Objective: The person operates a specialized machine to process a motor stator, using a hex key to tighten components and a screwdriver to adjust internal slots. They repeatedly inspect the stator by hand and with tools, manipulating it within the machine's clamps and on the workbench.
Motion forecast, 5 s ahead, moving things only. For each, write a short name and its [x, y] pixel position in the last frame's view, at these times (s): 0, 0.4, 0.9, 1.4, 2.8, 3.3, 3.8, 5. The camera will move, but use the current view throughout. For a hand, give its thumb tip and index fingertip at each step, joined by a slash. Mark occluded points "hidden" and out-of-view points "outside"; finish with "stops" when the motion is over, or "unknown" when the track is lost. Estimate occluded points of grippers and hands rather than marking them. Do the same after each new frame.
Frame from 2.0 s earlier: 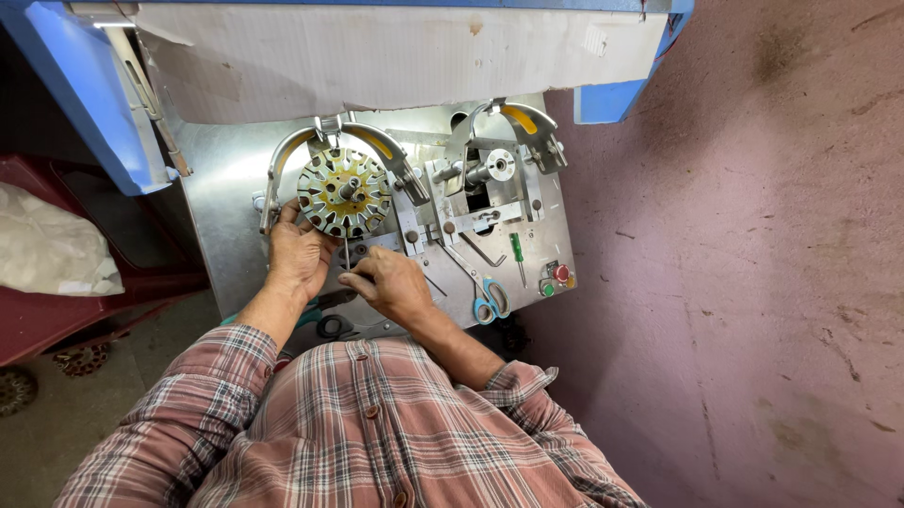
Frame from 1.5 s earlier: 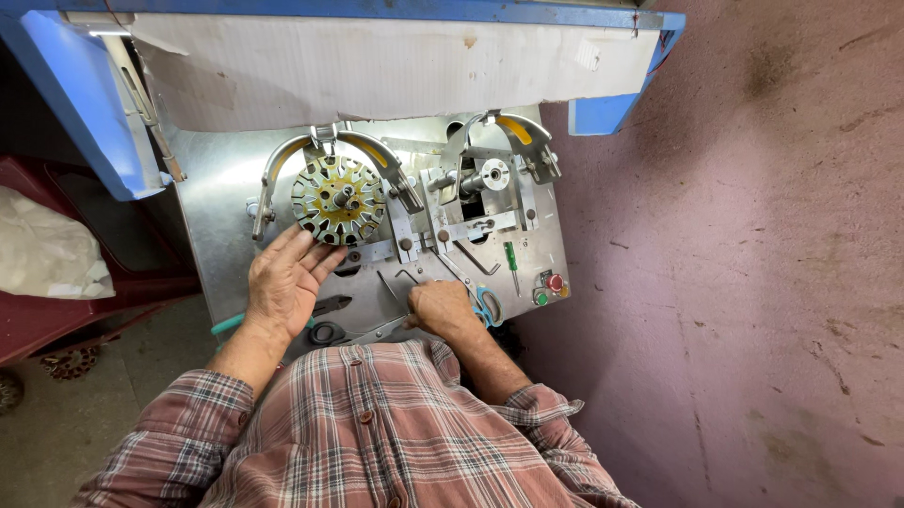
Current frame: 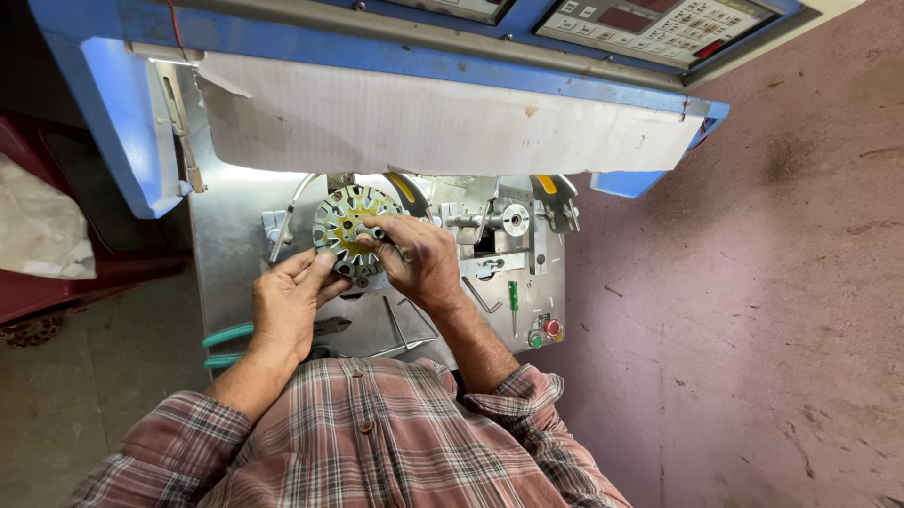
long silver hex key: [395, 323] [395, 323] [406, 316] hidden [354, 301] [356, 305] [382, 324] [391, 310]
left hand: [326, 256]/[335, 249] [344, 280]/[338, 238] [351, 252]/[351, 237] [342, 256]/[343, 239] [347, 260]/[330, 235] [344, 259]/[330, 233] [400, 285]/[311, 219] [396, 262]/[349, 184]
right hand: [360, 240]/[368, 219] [408, 288]/[414, 281] [410, 330]/[416, 329] [397, 298]/[393, 292] [347, 308]/[346, 299] [344, 320]/[361, 325] [387, 342]/[401, 341] [412, 330]/[424, 324]

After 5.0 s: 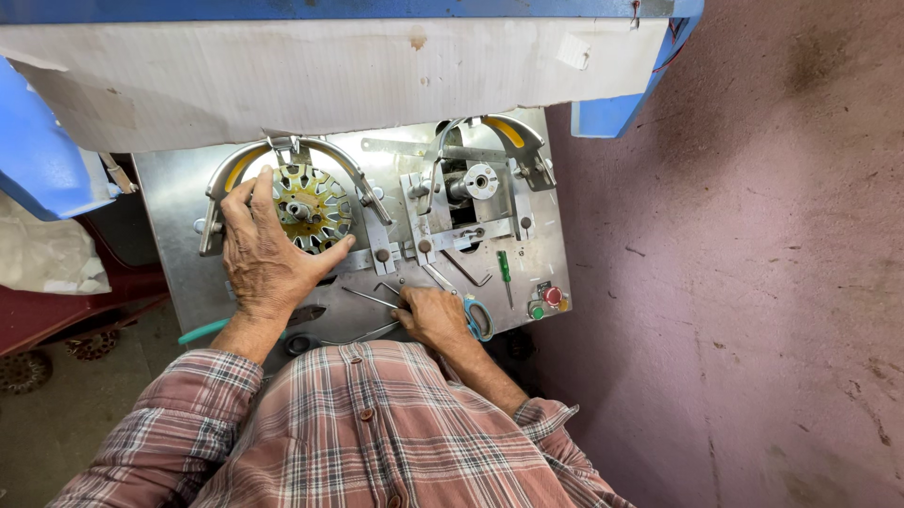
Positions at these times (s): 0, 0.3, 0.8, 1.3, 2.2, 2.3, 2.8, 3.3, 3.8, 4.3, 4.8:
left hand: [348, 245]/[267, 167] [349, 251]/[266, 172] [309, 261]/[251, 219] [307, 231]/[294, 215] [310, 240]/[297, 223] [310, 245]/[296, 226] [312, 242]/[294, 220] [314, 235]/[294, 219] [325, 230]/[297, 216] [322, 235]/[305, 217] [320, 235]/[307, 216]
right hand: [393, 315]/[407, 308] [394, 316]/[404, 309] [370, 222]/[380, 198] [215, 62]/outside [217, 80]/outside [211, 85]/outside [222, 71]/outside [212, 64]/outside [210, 61]/outside [217, 61]/outside [375, 257]/[389, 251]

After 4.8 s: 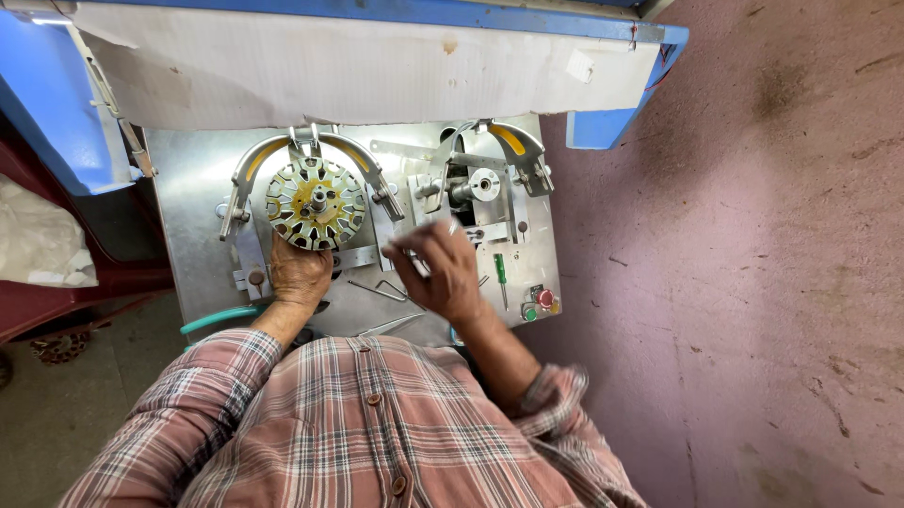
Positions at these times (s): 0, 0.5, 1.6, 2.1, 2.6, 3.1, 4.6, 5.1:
round slotted motor stator with shaft: [315, 205] [315, 202] [311, 206] [311, 207] [314, 206] [314, 206] [306, 208] [366, 289]
long silver hex key: [376, 291] [371, 285] [358, 252] [352, 254] [355, 256] [354, 256] [369, 342] [369, 342]
left hand: [324, 236]/[312, 217] [320, 232]/[299, 214] [315, 231]/[310, 217] [313, 232]/[311, 220] [315, 231]/[311, 222] [314, 230]/[311, 222] [271, 245]/[294, 234] [303, 289]/[327, 267]
right hand: [384, 252]/[398, 246] [386, 296]/[394, 291] [363, 259]/[359, 251] [359, 255]/[352, 250] [350, 273]/[354, 285] [363, 262]/[354, 273] [311, 211]/[317, 190] [383, 247]/[364, 245]

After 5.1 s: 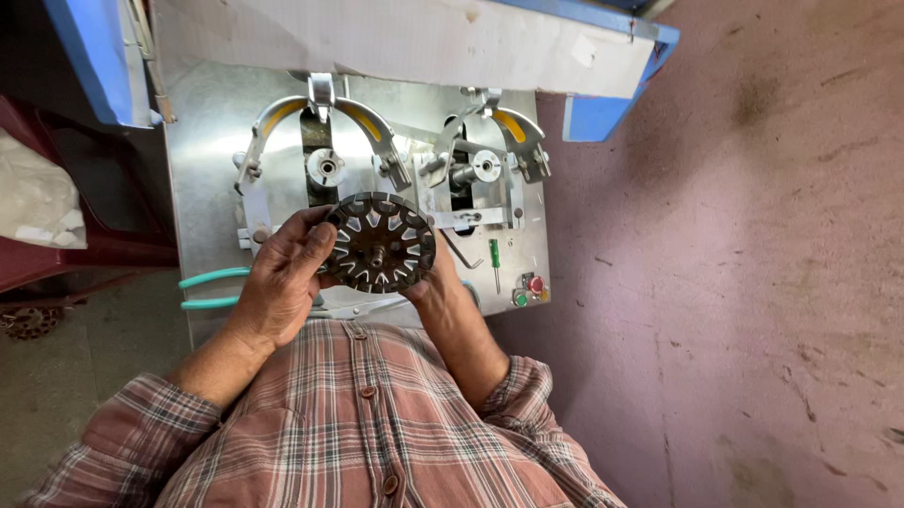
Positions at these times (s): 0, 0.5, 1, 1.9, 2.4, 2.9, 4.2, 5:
round slotted motor stator with shaft: [379, 243] [377, 273] [370, 295] [349, 357] [351, 371] [359, 379] [365, 382] [370, 392]
left hand: [323, 232]/[344, 216] [339, 282]/[354, 280] [352, 352]/[349, 296] [352, 422]/[332, 298] [359, 444]/[347, 309] [365, 456]/[356, 314] [370, 469]/[366, 323] [369, 482]/[372, 339]
right hand: [393, 207]/[375, 204] [382, 238]/[366, 242] [412, 263]/[388, 263] [386, 332]/[384, 310] [366, 392]/[367, 383] [372, 399]/[374, 380] [377, 388]/[379, 370] [389, 371]/[393, 364]

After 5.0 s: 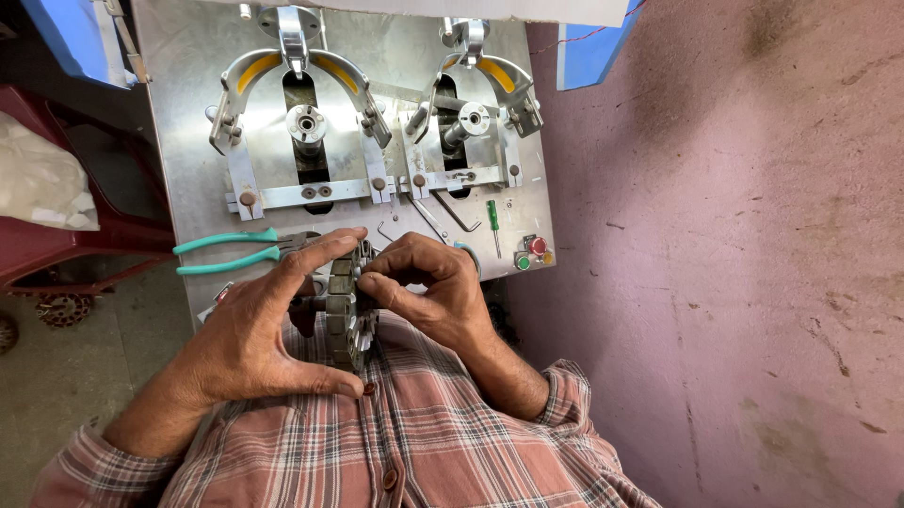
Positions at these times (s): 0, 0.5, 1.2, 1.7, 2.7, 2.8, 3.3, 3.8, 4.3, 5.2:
round slotted motor stator with shaft: [349, 303] [342, 296] [338, 276] [337, 276] [337, 284] [344, 289] [343, 284] [336, 292] [333, 278] [315, 276]
left hand: [352, 396]/[346, 244] [354, 385]/[335, 244] [352, 359]/[326, 213] [352, 363]/[329, 218] [349, 375]/[332, 221] [347, 376]/[334, 229] [355, 372]/[333, 217] [347, 376]/[331, 235] [352, 366]/[330, 214] [351, 360]/[300, 195]
right hand: [370, 284]/[374, 279] [359, 291]/[352, 270] [344, 285]/[350, 264] [354, 302]/[349, 283] [359, 305]/[352, 282] [364, 301]/[358, 284] [353, 280]/[357, 266] [360, 293]/[359, 275] [350, 287]/[343, 267] [345, 299]/[332, 284]

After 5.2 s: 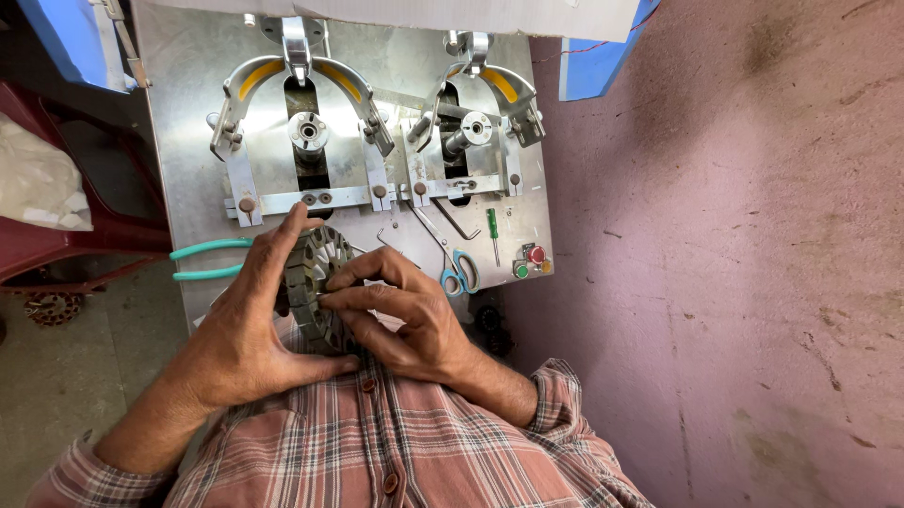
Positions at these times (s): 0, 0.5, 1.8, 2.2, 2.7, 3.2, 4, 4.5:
round slotted motor stator with shaft: [318, 289] [332, 297] [336, 316] [319, 298] [327, 301] [315, 294] [327, 328] [324, 342]
left hand: [351, 374]/[307, 209] [354, 384]/[328, 227] [342, 401]/[338, 255] [341, 386]/[299, 225] [341, 386]/[312, 242] [337, 375]/[269, 218] [343, 415]/[291, 243] [335, 433]/[306, 255]
right hand: [347, 314]/[335, 299] [343, 292]/[348, 280] [351, 286]/[358, 280] [353, 302]/[338, 277] [347, 302]/[335, 274] [344, 271]/[326, 243] [345, 279]/[321, 261] [357, 294]/[355, 283]

